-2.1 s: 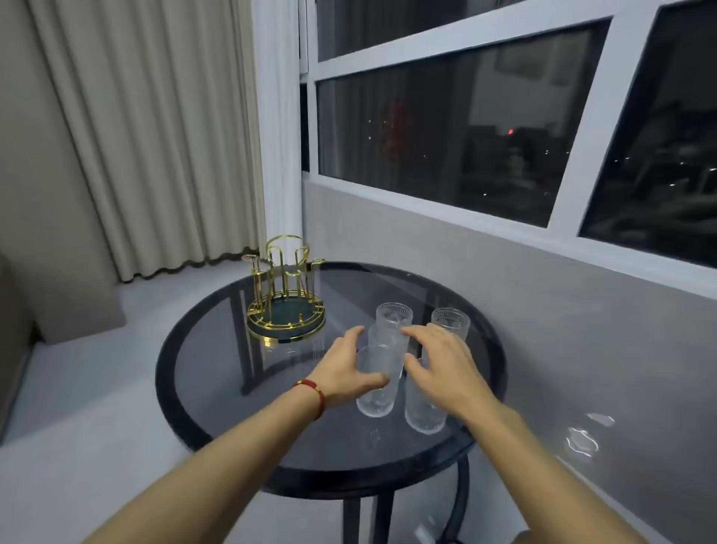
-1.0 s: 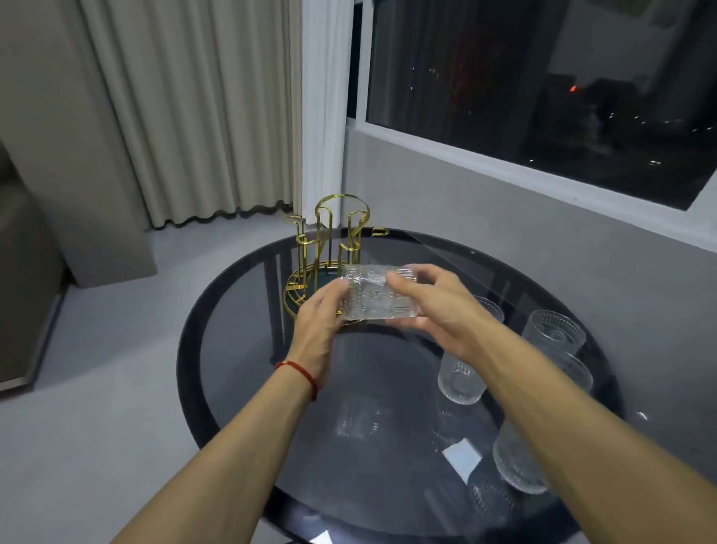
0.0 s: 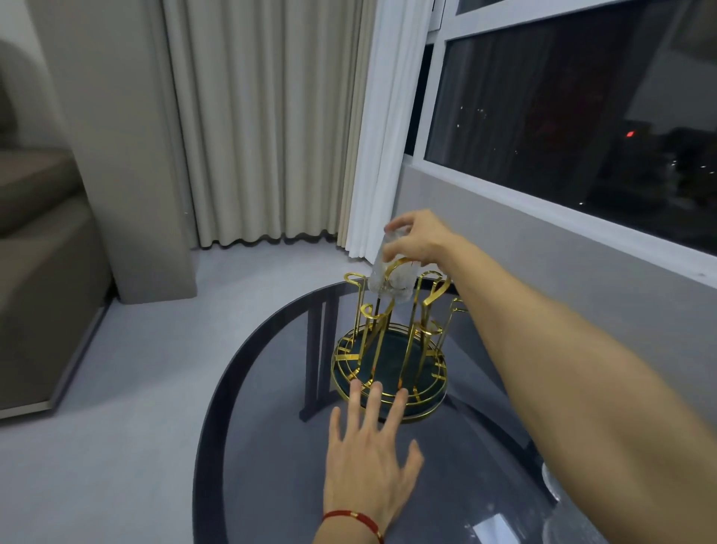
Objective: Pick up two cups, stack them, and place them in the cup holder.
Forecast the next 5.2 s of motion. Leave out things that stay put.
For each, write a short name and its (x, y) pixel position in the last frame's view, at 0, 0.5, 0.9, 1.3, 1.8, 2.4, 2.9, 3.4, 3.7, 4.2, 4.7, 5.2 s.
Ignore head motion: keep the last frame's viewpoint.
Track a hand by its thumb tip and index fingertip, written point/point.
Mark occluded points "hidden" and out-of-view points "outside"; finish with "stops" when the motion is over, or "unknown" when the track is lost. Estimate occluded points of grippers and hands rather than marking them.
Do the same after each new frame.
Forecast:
clear ribbed glass cup: (394, 267) (387, 287) stops
clear ribbed glass cup: (574, 525) (574, 525) (574, 525) (574, 525) (594, 530) (485, 458) (528, 356) (475, 259) (447, 278) (433, 291) (429, 294) (426, 308)
left hand: (420, 446)/(404, 393) (418, 441)/(404, 388) (415, 440)/(403, 385) outside/(525, 447) outside/(581, 473) (521, 460)/(441, 409) (424, 426)/(403, 385) (425, 459)/(408, 407) (425, 467)/(407, 409) (424, 462)/(407, 404) (423, 460)/(405, 404) (421, 451)/(407, 390)
right hand: (383, 258)/(384, 231) (380, 266)/(374, 257) (459, 276)/(456, 239) outside/(614, 490) outside (546, 470)/(516, 443) (563, 327)/(587, 312) (481, 234)/(498, 216) (449, 261)/(455, 239) (426, 275)/(423, 251) (443, 269)/(425, 258) (505, 314)/(480, 297)

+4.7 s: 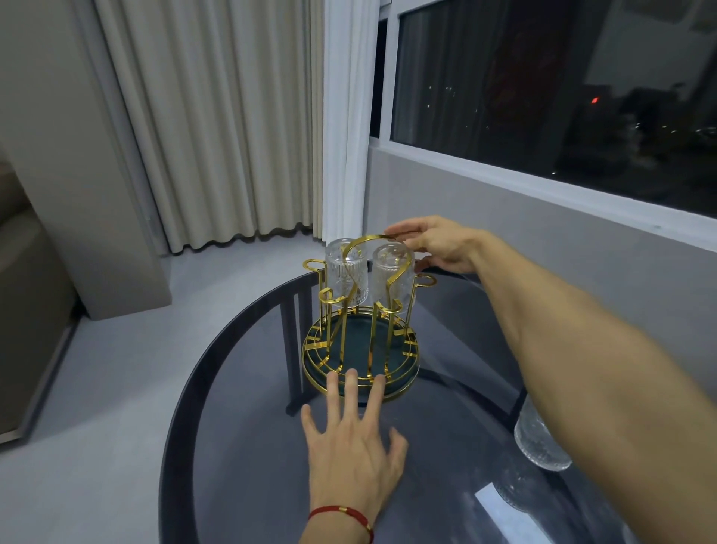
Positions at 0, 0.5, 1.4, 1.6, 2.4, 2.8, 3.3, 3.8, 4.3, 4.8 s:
clear ribbed glass cup: outside outside outside outside (427, 401) (359, 250) (312, 247) (318, 282) (314, 290) (318, 292)
left hand: (399, 439)/(379, 385) (395, 430)/(378, 372) outside outside/(661, 507) (380, 397)/(390, 387) (376, 429)/(360, 375) (375, 432)/(360, 374) (371, 430)/(360, 375) (371, 430)/(359, 377) (414, 455)/(400, 393)
right hand: (406, 247)/(387, 237) (464, 285)/(438, 270) outside outside (462, 389)/(448, 381) (367, 226)/(391, 185) (289, 227)/(313, 196) (296, 268)/(310, 241) (334, 262)/(315, 251) (627, 509)/(601, 454)

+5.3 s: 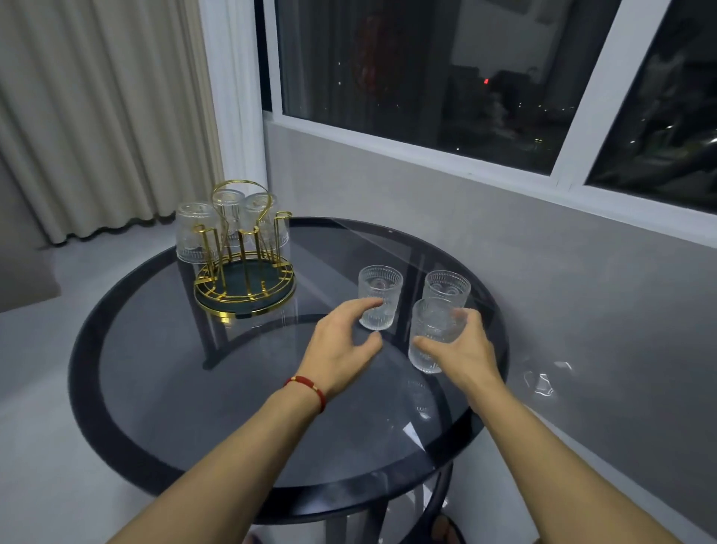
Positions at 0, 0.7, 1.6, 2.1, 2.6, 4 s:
clear ribbed glass cup: (434, 334) (299, 295) (286, 212) (279, 236) stops
clear ribbed glass cup: (446, 292) (446, 292) (446, 292) (446, 292) (446, 292) (382, 291)
left hand: (377, 332)/(380, 296) (305, 271)/(281, 257) (284, 322)/(261, 286) (286, 323)/(262, 288) (286, 324)/(262, 289) (379, 300)/(352, 260)
right hand: (414, 338)/(451, 309) (321, 288)/(307, 290) (274, 210)/(297, 177) (265, 236)/(281, 195) (290, 258)/(290, 218) (366, 323)/(394, 272)

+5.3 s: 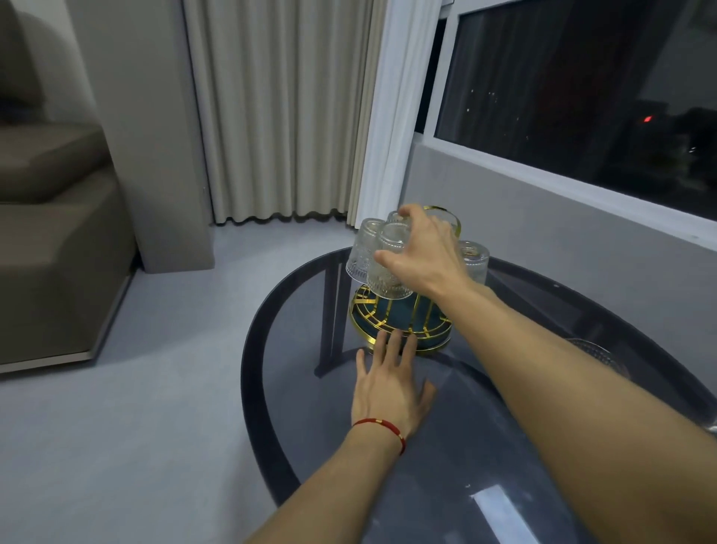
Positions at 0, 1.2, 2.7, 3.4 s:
clear ribbed glass cup: (393, 261) (386, 275) stops
clear ribbed glass cup: (594, 359) (594, 359) (456, 261) (430, 290)
left hand: (427, 379)/(411, 333) (468, 383)/(447, 351) (425, 379)/(413, 335) (424, 382)/(413, 346)
right hand: (375, 253)/(399, 212) (562, 395)/(638, 377) (450, 241)/(469, 210) (419, 264)/(427, 249)

